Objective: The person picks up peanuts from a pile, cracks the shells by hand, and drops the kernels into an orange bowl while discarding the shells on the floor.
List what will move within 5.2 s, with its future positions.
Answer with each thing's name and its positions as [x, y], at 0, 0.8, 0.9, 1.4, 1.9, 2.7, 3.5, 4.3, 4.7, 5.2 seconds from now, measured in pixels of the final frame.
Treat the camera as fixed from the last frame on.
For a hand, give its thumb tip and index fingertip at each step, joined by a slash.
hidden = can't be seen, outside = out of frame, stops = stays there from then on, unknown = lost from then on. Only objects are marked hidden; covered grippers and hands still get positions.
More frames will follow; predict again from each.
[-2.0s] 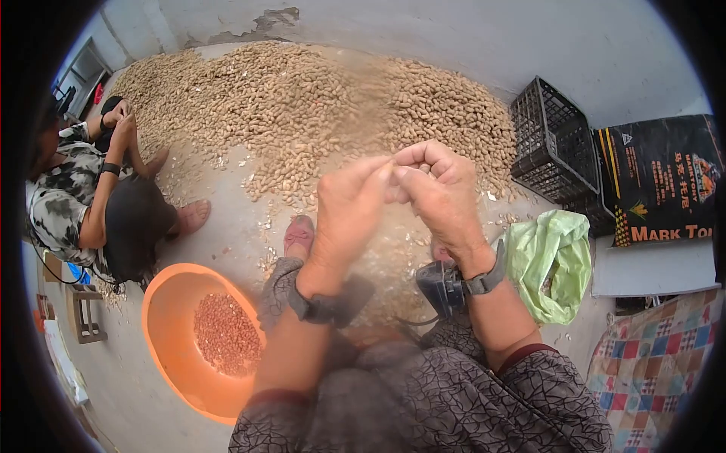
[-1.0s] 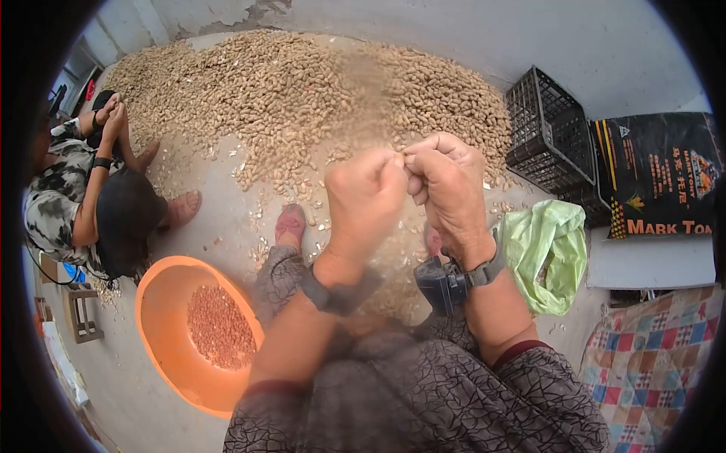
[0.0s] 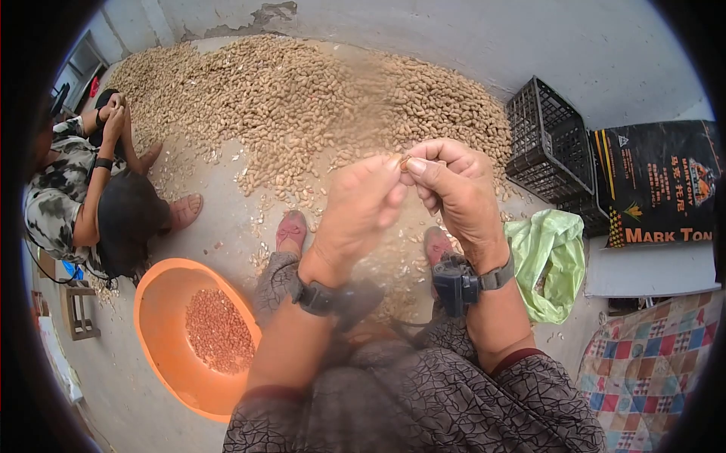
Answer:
peanut pod: hidden hidden hidden hidden [434, 188] [412, 164] hidden [416, 161] [408, 154] hidden
left hand: [395, 158]/[409, 175] [318, 139]/[322, 152] [240, 141]/[247, 154] [179, 295]/[177, 303] [413, 190]/[430, 167] [407, 168]/[412, 158] [419, 180]/[431, 166] [407, 165]/[429, 156] [397, 153]/[411, 159] [433, 190]/[441, 165]
right hand: [416, 162]/[408, 159] [408, 164]/[405, 178] [419, 152]/[410, 175] [433, 146]/[414, 175] [452, 134]/[413, 170] [418, 157]/[417, 160] [410, 173]/[400, 157] [420, 150]/[404, 169] [423, 148]/[408, 168] [458, 127]/[419, 162]

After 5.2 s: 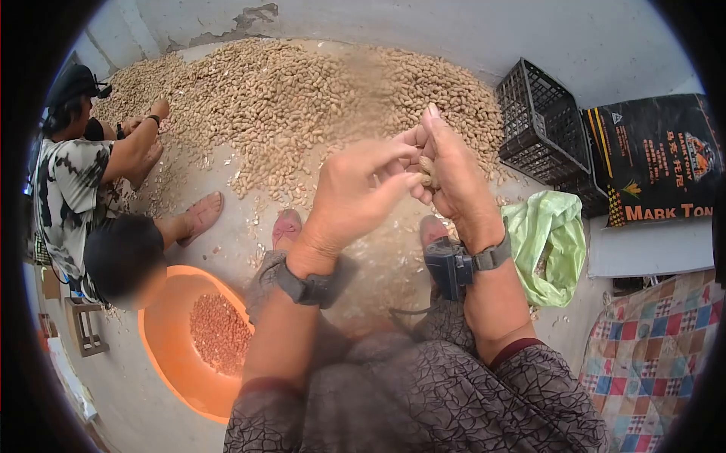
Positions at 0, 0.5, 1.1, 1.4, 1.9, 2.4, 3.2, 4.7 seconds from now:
peanut pod: [427, 166] [400, 175] [382, 138] [389, 140] [386, 130] [380, 135] [371, 141] [392, 148]
left hand: [410, 174]/[416, 147] [397, 163]/[392, 172] [372, 136]/[373, 141] [386, 135]/[391, 128] [377, 126]/[390, 136] [386, 160]/[391, 157] [372, 144]/[376, 157] [345, 131]/[370, 150]
right hand: [432, 108]/[397, 147] [403, 124]/[385, 164] [396, 129]/[383, 152] [409, 120]/[390, 146] [394, 130]/[386, 160] [381, 149]/[386, 152] [385, 140]/[389, 163] [408, 120]/[395, 163]

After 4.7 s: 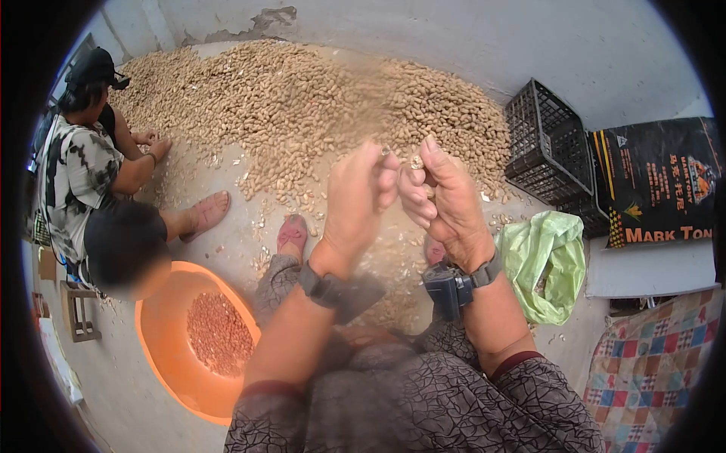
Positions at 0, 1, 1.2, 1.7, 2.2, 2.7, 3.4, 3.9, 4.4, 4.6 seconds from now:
peanut pod: [415, 163] [402, 150] [413, 157] [429, 165] [436, 165] [424, 158] [426, 161] [420, 155] [410, 140] [407, 140]
left hand: [369, 143]/[392, 163] [390, 147]/[408, 140] [404, 152]/[420, 147] [416, 172]/[436, 166] [431, 184]/[444, 188] [410, 164]/[429, 172] [423, 157]/[439, 174] [403, 150]/[430, 174] [395, 140]/[421, 147] [395, 142]/[416, 143]
right hand: [432, 138]/[417, 178] [405, 165]/[411, 154] [406, 166]/[408, 150] [412, 173]/[407, 162] [423, 168]/[416, 170] [408, 162]/[404, 164] [419, 172]/[411, 163] [422, 156]/[415, 162] [427, 130]/[417, 155] [421, 137]/[417, 156]

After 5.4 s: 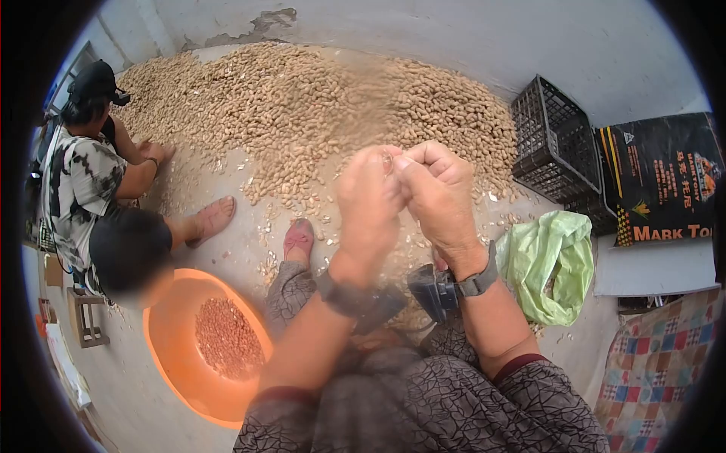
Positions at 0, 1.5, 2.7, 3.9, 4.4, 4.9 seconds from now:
peanut pod: [389, 161] [414, 157] hidden hidden hidden hidden
left hand: [379, 154]/[397, 151] [393, 137]/[410, 161] [404, 155]/[419, 162] [400, 156]/[412, 162] [415, 156]/[419, 162] [418, 154]/[431, 164]
right hand: [400, 159]/[397, 168] [419, 159]/[411, 157] [447, 142]/[431, 176] [419, 176]/[418, 178] [434, 152]/[431, 175] [429, 151]/[428, 162]

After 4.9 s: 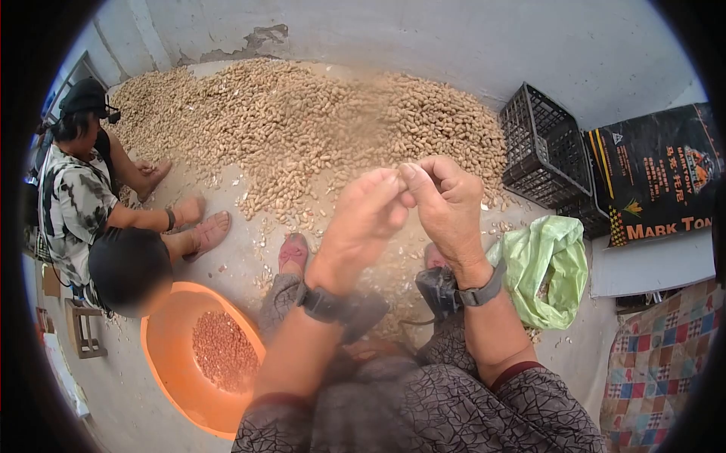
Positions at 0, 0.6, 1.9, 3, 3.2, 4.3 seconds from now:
left hand: [398, 172]/[411, 181] [412, 188]/[430, 188] [390, 175]/[406, 172] [387, 171]/[400, 194] [388, 170]/[401, 184] [396, 182]/[405, 209]
right hand: [409, 169]/[409, 179] [409, 191]/[400, 183] [394, 189]/[393, 175] [401, 191]/[402, 184] [403, 188]/[403, 185] [412, 197]/[408, 199]

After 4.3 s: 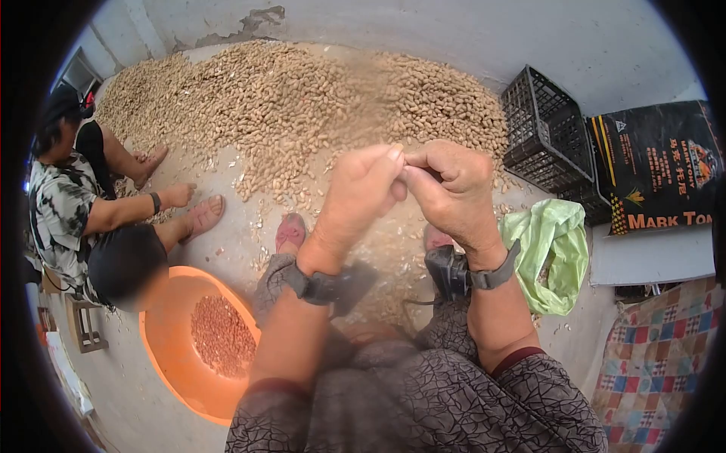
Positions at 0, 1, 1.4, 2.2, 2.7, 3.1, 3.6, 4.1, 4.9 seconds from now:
peanut pod: [404, 160] [392, 151] hidden hidden hidden hidden hidden hidden hidden
peanut pod: hidden hidden hidden hidden [401, 158] [402, 153] [383, 155] [414, 157] [413, 169]
left hand: [396, 152]/[405, 181] [382, 140]/[399, 146] [375, 141]/[399, 161] [431, 185]/[434, 185] [381, 150]/[390, 148] [382, 147]/[395, 150] [372, 137]/[389, 150] [407, 162]/[427, 158] [418, 178]/[430, 162]
right hand: [412, 168]/[408, 170] [400, 156]/[395, 153] [404, 155]/[403, 158] [438, 119]/[402, 160] [432, 129]/[410, 142] [411, 162]/[407, 154] [403, 159]/[410, 148] [407, 160]/[386, 158] [411, 149]/[391, 152]

